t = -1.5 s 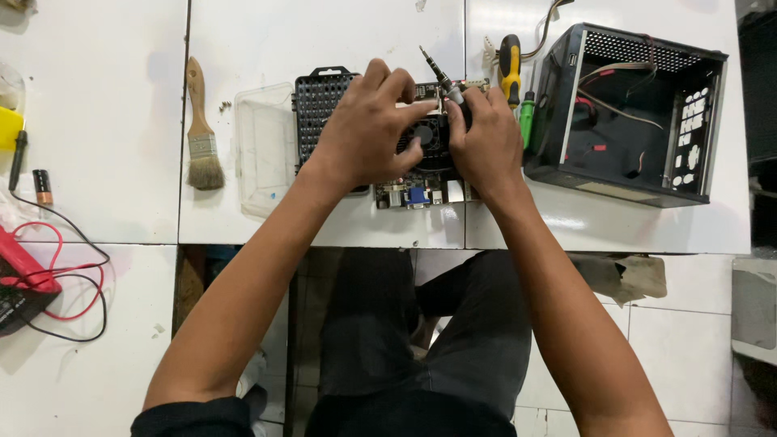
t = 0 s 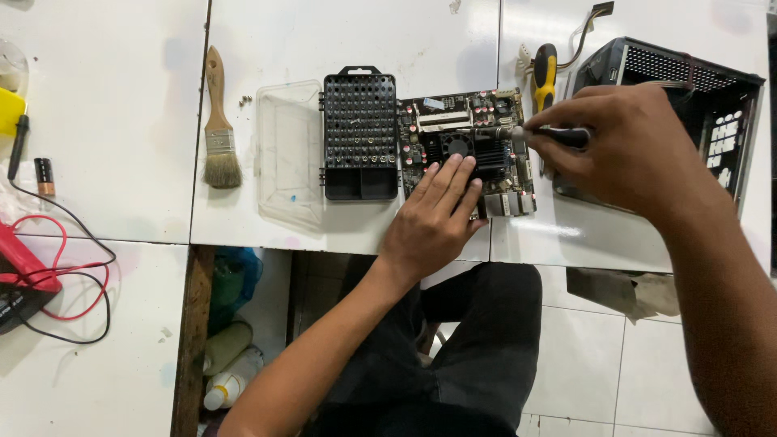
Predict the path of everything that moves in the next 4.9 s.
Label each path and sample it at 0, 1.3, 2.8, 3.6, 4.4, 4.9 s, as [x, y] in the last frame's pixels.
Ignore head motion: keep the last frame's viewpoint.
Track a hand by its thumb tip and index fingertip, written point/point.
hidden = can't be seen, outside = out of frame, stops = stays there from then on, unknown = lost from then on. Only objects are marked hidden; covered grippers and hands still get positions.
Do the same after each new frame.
black and silver precision screwdriver: [524, 135] [492, 120] [487, 117] [503, 120] [494, 106] [479, 118]
left hand: [488, 218]/[480, 181] [485, 217]/[471, 188] [482, 215]/[470, 187] [479, 218]/[467, 199] [474, 224]/[464, 198] [472, 217]/[466, 197]
right hand: [525, 146]/[528, 125] [544, 94]/[553, 116] [524, 93]/[544, 116] [518, 156]/[505, 103] [484, 69]/[562, 98] [479, 115]/[529, 120]

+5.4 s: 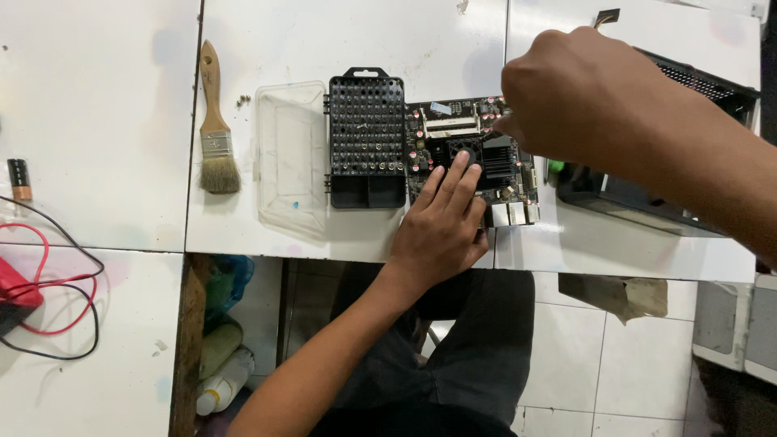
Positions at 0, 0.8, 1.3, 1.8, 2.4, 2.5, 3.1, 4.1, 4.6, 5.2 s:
right hand: [502, 133]/[562, 124] [540, 116]/[553, 139] [535, 121]/[550, 146] [536, 138]/[531, 150] [520, 124]/[525, 143] [501, 122]/[550, 139] [500, 125]/[550, 131] [523, 120]/[544, 143] [546, 122]/[525, 143] [532, 128]/[541, 130]

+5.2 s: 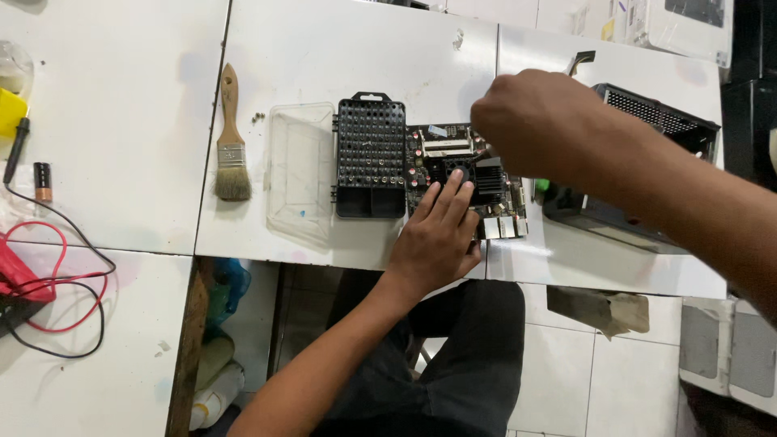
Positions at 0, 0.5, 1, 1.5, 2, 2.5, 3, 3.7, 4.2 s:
black and silver precision screwdriver: [489, 152] [522, 160] [532, 184] [513, 182] hidden hidden hidden [498, 175] [511, 190]
right hand: [518, 149]/[526, 150] [523, 159]/[540, 160] [525, 187]/[531, 183] [522, 187]/[523, 182] [508, 175]/[514, 176] [521, 192]/[529, 193] [512, 172]/[516, 176] [502, 175]/[520, 174] [510, 200]/[531, 175]

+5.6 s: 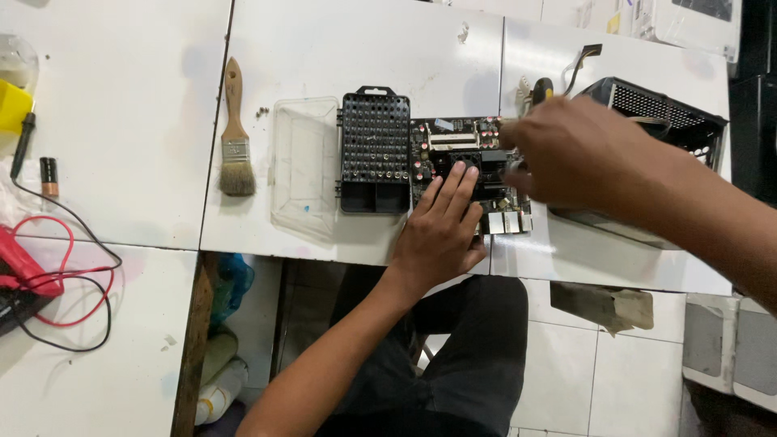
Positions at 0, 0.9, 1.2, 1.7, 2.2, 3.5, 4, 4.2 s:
left hand: [476, 238]/[474, 212] [476, 237]/[469, 214] [475, 236]/[470, 210] [478, 235]/[473, 213] [477, 233]/[473, 211] [489, 220]/[476, 200] [482, 219]/[473, 203] [481, 219]/[473, 205]
right hand: [512, 186]/[521, 157] [517, 185]/[527, 177] [536, 190]/[532, 179] [527, 163]/[518, 173] [525, 171]/[527, 178] [511, 189]/[508, 169] [511, 188]/[515, 166] [524, 182]/[531, 168]

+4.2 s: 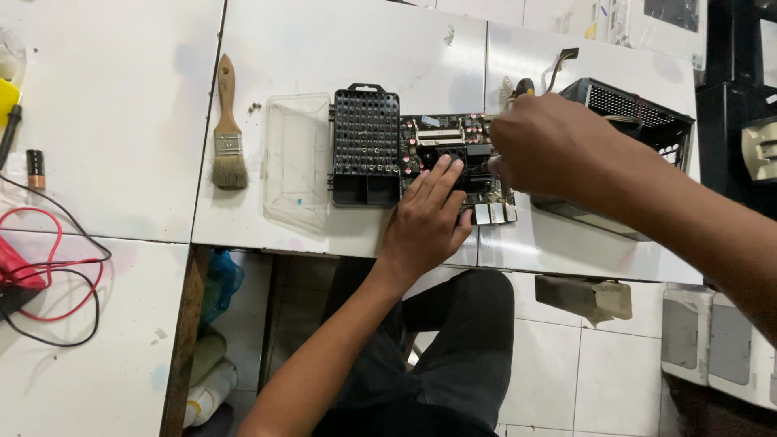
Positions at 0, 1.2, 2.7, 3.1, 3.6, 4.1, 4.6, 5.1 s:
left hand: [469, 211]/[461, 198] [470, 211]/[460, 199] [466, 211]/[461, 198] [465, 210]/[461, 201] [468, 209]/[462, 202] [465, 210]/[461, 199] [464, 209]/[468, 155] [465, 209]/[454, 150]
right hand: [509, 173]/[515, 160] [490, 178]/[506, 173] [490, 187]/[490, 165] [495, 177]/[513, 165] [497, 170]/[514, 152] [501, 128]/[518, 148] [505, 159]/[508, 155] [514, 176]/[513, 165]

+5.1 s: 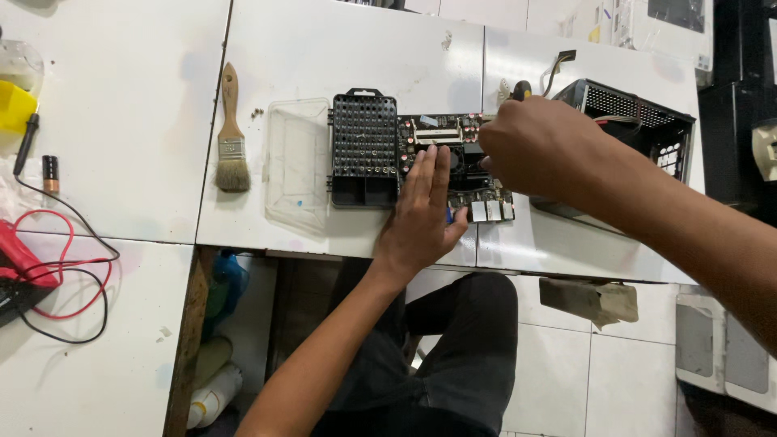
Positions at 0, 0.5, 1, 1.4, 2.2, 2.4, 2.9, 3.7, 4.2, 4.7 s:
black and silver precision screwdriver: [487, 163] [488, 163] [488, 163] [489, 163] [506, 155] [489, 164] [492, 165] [481, 161] stops
left hand: [463, 209]/[450, 150] [467, 227]/[442, 160] stops
right hand: [510, 176]/[509, 165] [527, 161]/[515, 159] [509, 161]/[512, 165] [511, 169]/[502, 161] [503, 156]/[524, 159] [487, 166]/[496, 162] [490, 168]/[498, 161] [465, 171]/[467, 176] [473, 168]/[506, 166] [482, 173]/[509, 158]

